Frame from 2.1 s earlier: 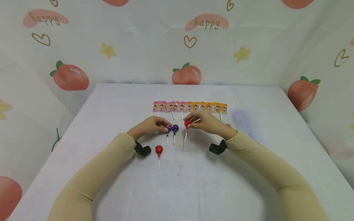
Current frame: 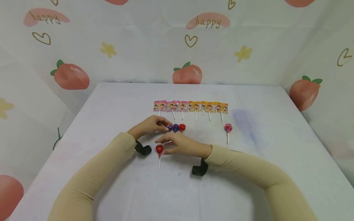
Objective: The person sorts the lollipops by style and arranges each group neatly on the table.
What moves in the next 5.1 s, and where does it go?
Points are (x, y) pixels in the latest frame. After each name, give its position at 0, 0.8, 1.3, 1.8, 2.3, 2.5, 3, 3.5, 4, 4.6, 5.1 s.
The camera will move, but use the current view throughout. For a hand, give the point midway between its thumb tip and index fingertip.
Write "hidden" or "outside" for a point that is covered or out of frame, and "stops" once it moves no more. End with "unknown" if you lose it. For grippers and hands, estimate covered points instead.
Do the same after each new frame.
red round lollipop: (160, 152) (164, 156) (183, 132) (191, 129) stops
pink round lollipop: (228, 130) (228, 130) (228, 130) (228, 130) (228, 130) (228, 130) (228, 130) (228, 130) (228, 130) (228, 130) (219, 118)
right hand: (157, 148) (161, 154) (181, 130) (189, 125) (187, 126) (187, 126) (187, 126) (204, 109) (226, 115) (225, 127) (216, 116)

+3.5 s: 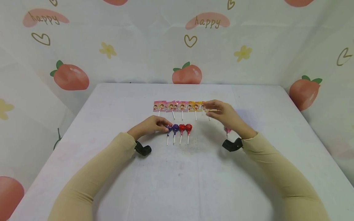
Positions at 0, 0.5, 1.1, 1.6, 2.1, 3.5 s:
pink round lollipop: (227, 131) (227, 131) (228, 130) (219, 118) (204, 120) (195, 129)
right hand: (204, 109) (226, 115) (224, 127) (216, 116) (201, 117) (192, 127)

